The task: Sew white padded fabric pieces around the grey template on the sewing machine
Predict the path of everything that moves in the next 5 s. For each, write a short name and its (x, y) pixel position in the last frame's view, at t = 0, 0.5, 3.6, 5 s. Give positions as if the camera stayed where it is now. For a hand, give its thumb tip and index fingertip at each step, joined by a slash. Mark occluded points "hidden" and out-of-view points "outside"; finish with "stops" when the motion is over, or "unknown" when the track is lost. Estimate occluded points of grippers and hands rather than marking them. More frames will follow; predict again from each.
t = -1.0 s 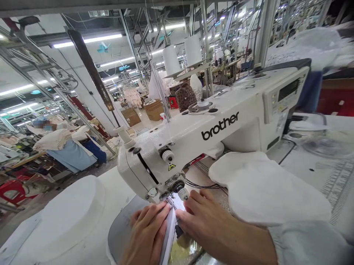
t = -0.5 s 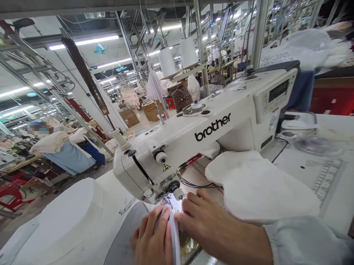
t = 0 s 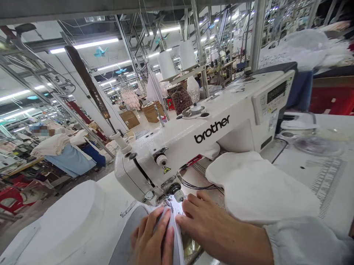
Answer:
grey template: (128, 239) (132, 242) (72, 262) (72, 262)
white padded fabric piece: (178, 239) (183, 242) (142, 230) (131, 230)
left hand: (166, 226)/(170, 212) (165, 223)/(167, 209) (171, 235)/(174, 226) (169, 228)/(177, 220)

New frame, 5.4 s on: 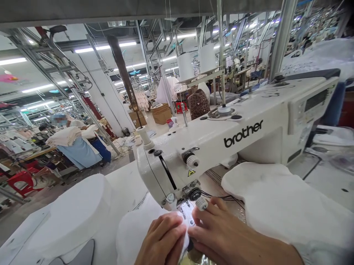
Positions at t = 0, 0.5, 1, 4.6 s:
white padded fabric piece: (141, 232) (140, 240) (139, 240) hidden
left hand: (183, 238)/(188, 230) (180, 235)/(185, 223) (181, 239)/(186, 225) outside
right hand: (198, 235)/(200, 239) (197, 230)/(200, 233) (198, 227)/(198, 230) (202, 238)/(188, 245)

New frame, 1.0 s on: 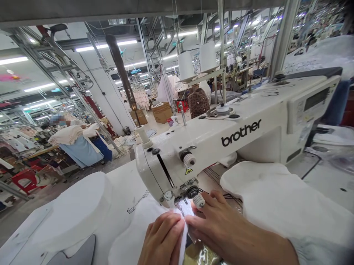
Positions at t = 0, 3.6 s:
left hand: (179, 235)/(184, 222) outside
right hand: (196, 224)/(196, 227) (200, 234)/(186, 241)

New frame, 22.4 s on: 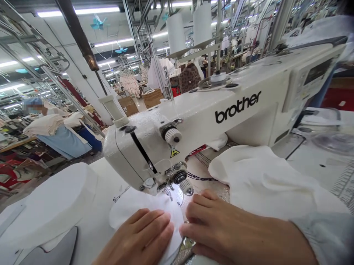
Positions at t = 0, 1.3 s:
white padded fabric piece: (145, 217) (141, 232)
left hand: (162, 232)/(175, 230) outside
right hand: (192, 245)/(197, 242) outside/(159, 245)

